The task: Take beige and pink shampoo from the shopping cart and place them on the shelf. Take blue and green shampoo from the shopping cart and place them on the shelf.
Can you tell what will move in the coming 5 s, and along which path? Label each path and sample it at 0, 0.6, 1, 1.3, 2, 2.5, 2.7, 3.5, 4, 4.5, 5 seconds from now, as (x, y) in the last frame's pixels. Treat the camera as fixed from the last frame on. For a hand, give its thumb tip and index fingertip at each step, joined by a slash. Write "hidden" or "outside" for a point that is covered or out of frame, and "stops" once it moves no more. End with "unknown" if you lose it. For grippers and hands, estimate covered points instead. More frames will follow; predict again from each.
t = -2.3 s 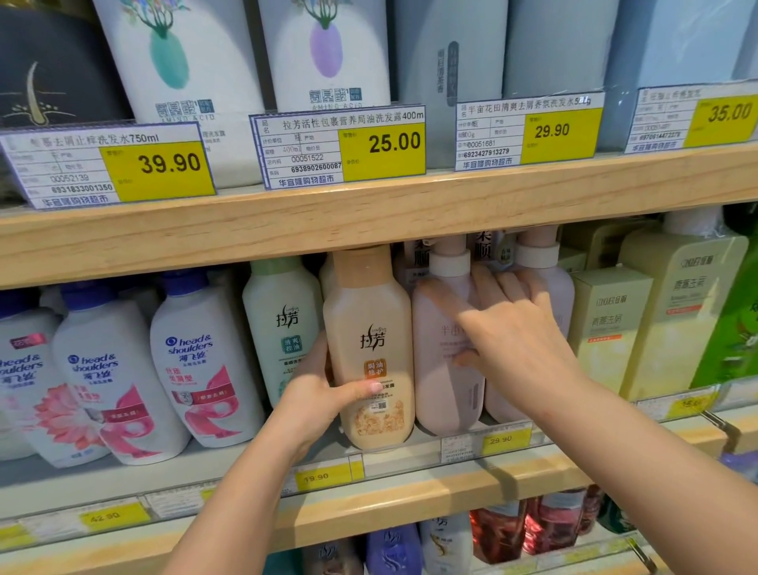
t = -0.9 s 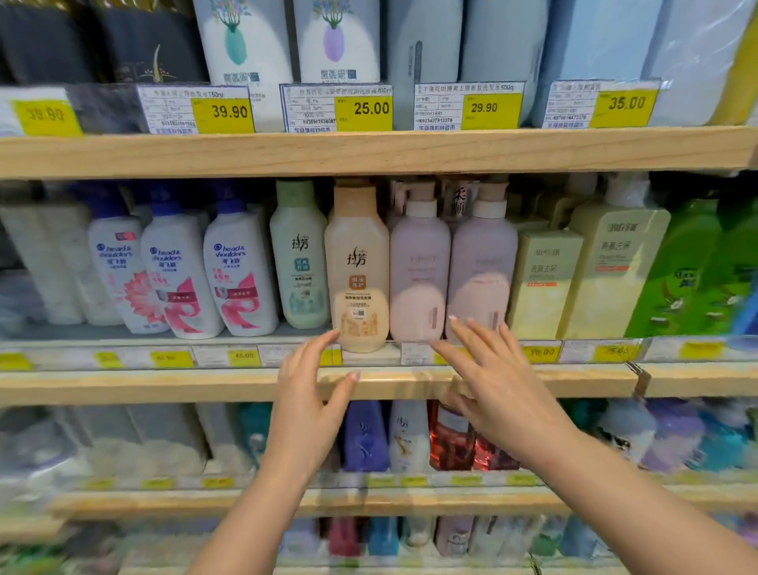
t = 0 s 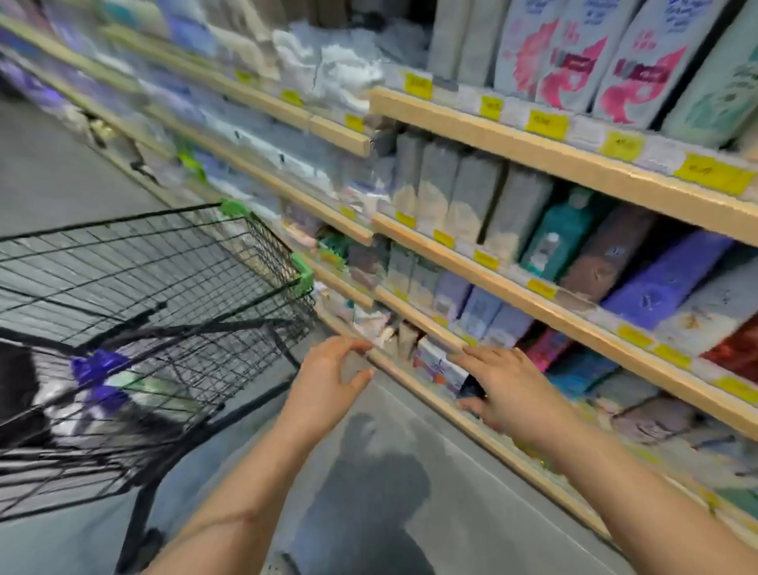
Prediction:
white Head & Shoulders bottle with blue pump: (118, 368) (118, 368) (118, 368) (118, 368) (131, 357) (133, 356) (131, 349) (189, 180) (452, 133) outside outside
light green shampoo bottle: (154, 392) (154, 392) (154, 392) (154, 392) (146, 394) (179, 380) (186, 373) (278, 225) (539, 194) outside outside
left hand: (372, 360)/(374, 333) (85, 363)/(91, 345) (47, 345)/(55, 335) (79, 354)/(85, 346) (111, 380)/(135, 356) (127, 361)/(146, 347) (133, 349)/(145, 334) (204, 188)/(205, 157) (465, 156)/(473, 102) outside outside
right hand: (447, 394)/(436, 342) (173, 369)/(178, 337) (133, 323)/(129, 307) (140, 327)/(138, 324) (107, 384)/(123, 370) (166, 360)/(165, 346) (177, 349)/(173, 335) (268, 207)/(269, 173) (558, 203)/(570, 118) outside outside

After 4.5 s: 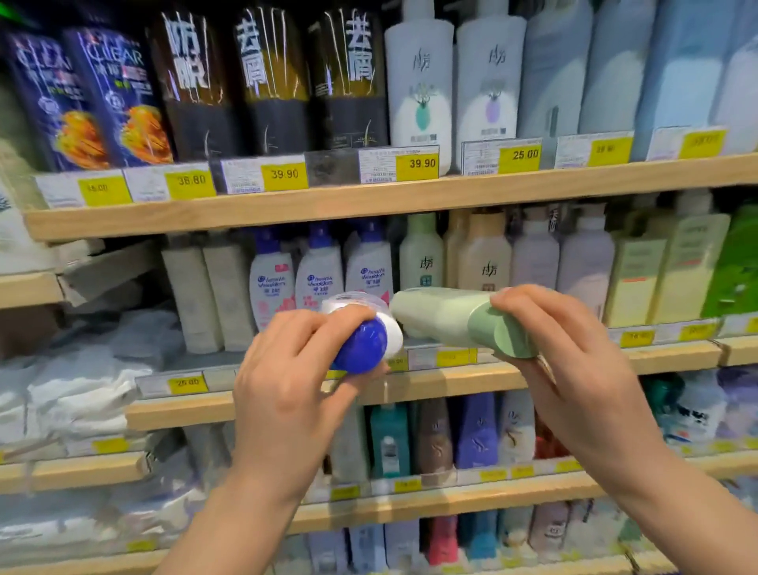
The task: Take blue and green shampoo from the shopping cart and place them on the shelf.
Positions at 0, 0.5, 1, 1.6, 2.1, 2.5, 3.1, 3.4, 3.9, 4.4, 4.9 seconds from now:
white Head & Shoulders bottle with blue pump: (367, 332) (371, 297) (383, 293) (379, 299) (382, 300) stops
light green shampoo bottle: (456, 318) (432, 299) (439, 290) (436, 292) stops
left hand: (379, 355)/(367, 309) (378, 302)/(370, 274) (401, 285)/(387, 250) (384, 271)/(369, 247) (390, 266)/(375, 277) (397, 267)/(378, 241) (382, 312)/(368, 307) (380, 311)/(369, 301) (379, 311)/(370, 297) (382, 309)/(372, 288) (382, 305)/(373, 288)
right hand: (506, 340)/(495, 291) (460, 309)/(445, 265) (458, 288)/(442, 247) (441, 262)/(437, 222) (427, 261)/(426, 259) (425, 256)/(444, 277) (431, 275)/(452, 273) (427, 271)/(439, 241) (426, 273)/(407, 228) (437, 274)/(413, 229) (434, 294)/(417, 237)

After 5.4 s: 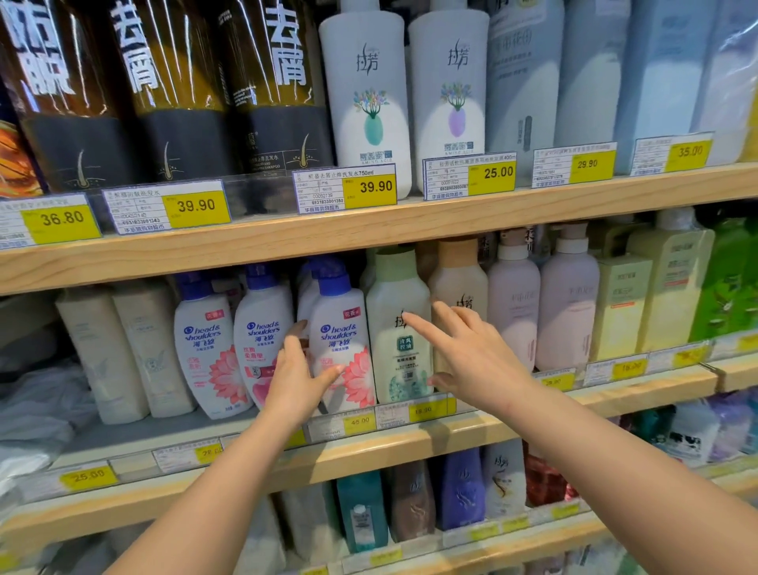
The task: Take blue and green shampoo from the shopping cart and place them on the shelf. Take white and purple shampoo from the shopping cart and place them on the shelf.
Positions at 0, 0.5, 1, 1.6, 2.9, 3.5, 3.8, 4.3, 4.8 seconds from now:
left hand: (341, 364)/(308, 336) (388, 461)/(359, 410) outside unknown
right hand: (420, 371)/(397, 302) (495, 462)/(465, 389) outside/(418, 567) outside unknown

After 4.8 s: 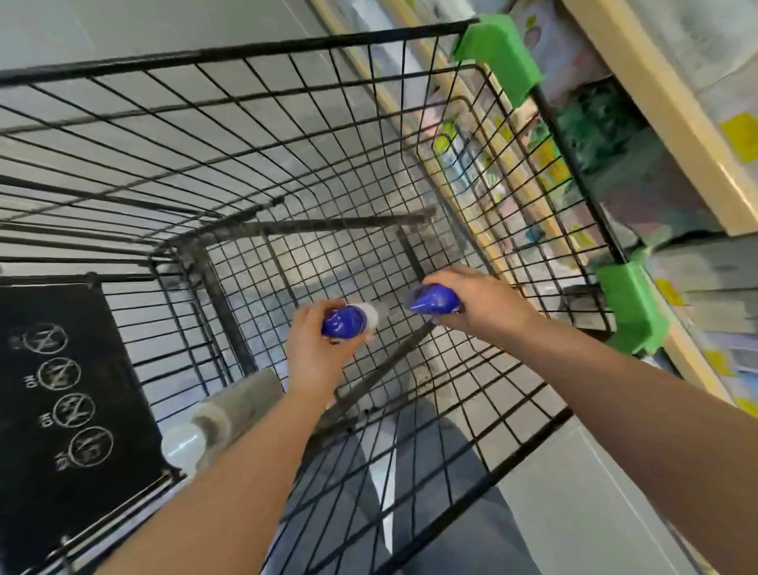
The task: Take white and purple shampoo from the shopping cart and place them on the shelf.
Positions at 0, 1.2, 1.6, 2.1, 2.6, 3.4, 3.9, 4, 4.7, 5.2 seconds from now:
white Head & Shoulders bottle with pink flower: (355, 320) (358, 318) (355, 309) (359, 398) outside hidden hidden hidden hidden hidden
purple Head & Shoulders pump bottle: (429, 300) (411, 308) (424, 290) (497, 370) outside hidden hidden hidden hidden hidden
left hand: (370, 334)/(346, 303) (370, 325)/(358, 310) (365, 320)/(356, 299) (364, 390)/(415, 380) outside unknown
right hand: (428, 317)/(415, 281) (416, 315)/(401, 284) (423, 287)/(416, 270) (551, 295)/(474, 315) outside/(753, 550) unknown

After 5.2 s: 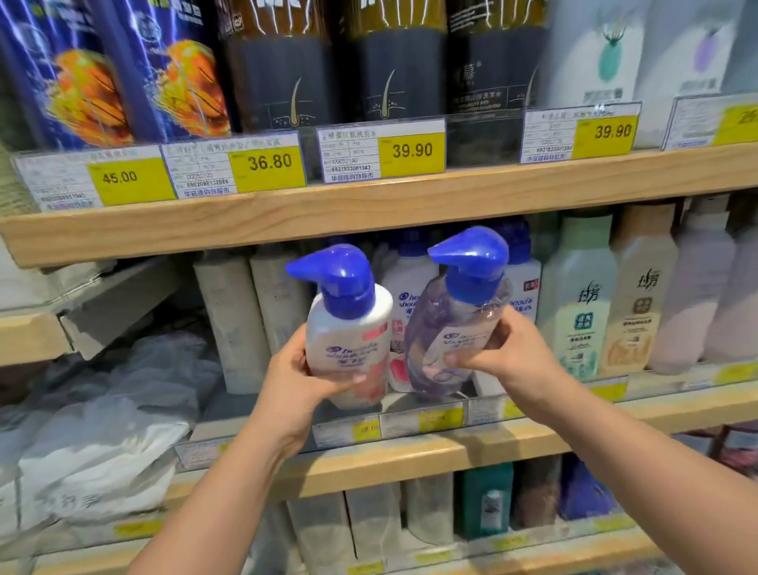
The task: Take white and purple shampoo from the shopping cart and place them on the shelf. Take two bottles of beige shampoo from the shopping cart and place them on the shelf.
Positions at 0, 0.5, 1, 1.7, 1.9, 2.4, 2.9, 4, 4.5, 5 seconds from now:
white Head & Shoulders bottle with pink flower: (349, 338) (352, 344) (353, 337) (355, 336) (358, 335) (360, 334) (355, 336) (383, 431) hidden hidden
purple Head & Shoulders pump bottle: (456, 326) (426, 337) (419, 329) (420, 328) (422, 326) (425, 327) (420, 329) (464, 394) hidden hidden
left hand: (376, 400)/(352, 329) (364, 383)/(354, 349) (365, 375)/(353, 339) (366, 373)/(331, 303) (369, 369)/(333, 301) (369, 370)/(335, 333) (363, 370)/(332, 312) outside unknown
right hand: (438, 367)/(448, 321) (420, 367)/(431, 326) (412, 346)/(426, 314) (433, 388)/(417, 304) (437, 383)/(421, 302) (439, 375)/(422, 293) (431, 370)/(419, 284) outside unknown

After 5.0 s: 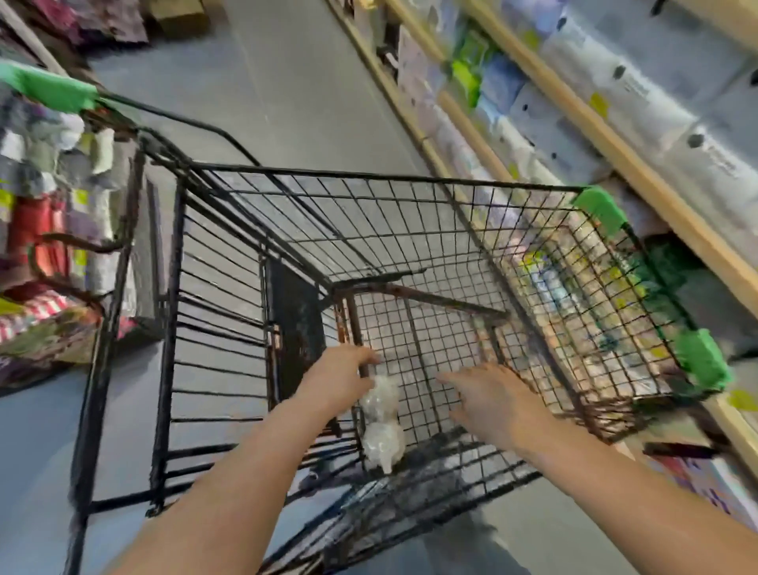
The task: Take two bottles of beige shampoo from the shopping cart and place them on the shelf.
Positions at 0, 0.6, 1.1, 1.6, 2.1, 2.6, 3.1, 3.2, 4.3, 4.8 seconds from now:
tall cream-beige pump bottle: (379, 397) (385, 387) (413, 353) (478, 332) (461, 354) (461, 336) (577, 289) (624, 279) hidden hidden
tall cream-beige pump bottle: (384, 443) (375, 444) (457, 372) (542, 328) (528, 338) (522, 321) (667, 287) (738, 285) hidden hidden
left hand: (373, 372)/(379, 352) (396, 398)/(392, 369) (419, 368)/(412, 334) (486, 345)/(473, 313) (479, 378)/(450, 333) (487, 361)/(478, 340) (603, 286)/(557, 301) (654, 280)/(603, 294) unknown
right hand: (443, 401)/(432, 365) (359, 446)/(375, 423) (482, 378)/(451, 359) (564, 340)/(523, 315) (545, 371)/(529, 309) (515, 351)/(513, 313) (692, 273)/(620, 278) outside/(673, 271) unknown

